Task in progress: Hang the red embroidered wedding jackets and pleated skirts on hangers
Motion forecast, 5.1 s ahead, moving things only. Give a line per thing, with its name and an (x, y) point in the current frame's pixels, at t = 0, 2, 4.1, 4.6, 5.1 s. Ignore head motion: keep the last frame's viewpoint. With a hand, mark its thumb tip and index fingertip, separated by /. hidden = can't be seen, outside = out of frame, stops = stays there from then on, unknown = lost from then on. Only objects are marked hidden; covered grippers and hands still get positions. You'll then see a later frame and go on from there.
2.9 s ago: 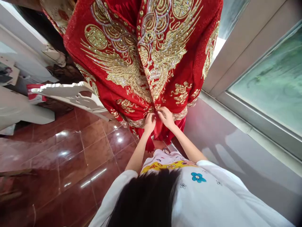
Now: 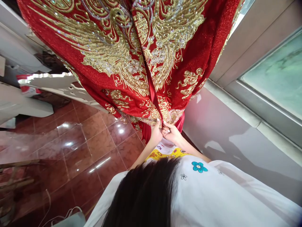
left hand: (159, 117)/(160, 118) (160, 120)/(155, 117) (156, 115)/(156, 117) (89, 67)/(97, 71) outside/(45, 8)
right hand: (161, 122)/(168, 125) (159, 121)/(162, 122) (124, 12)/(121, 26) outside unknown

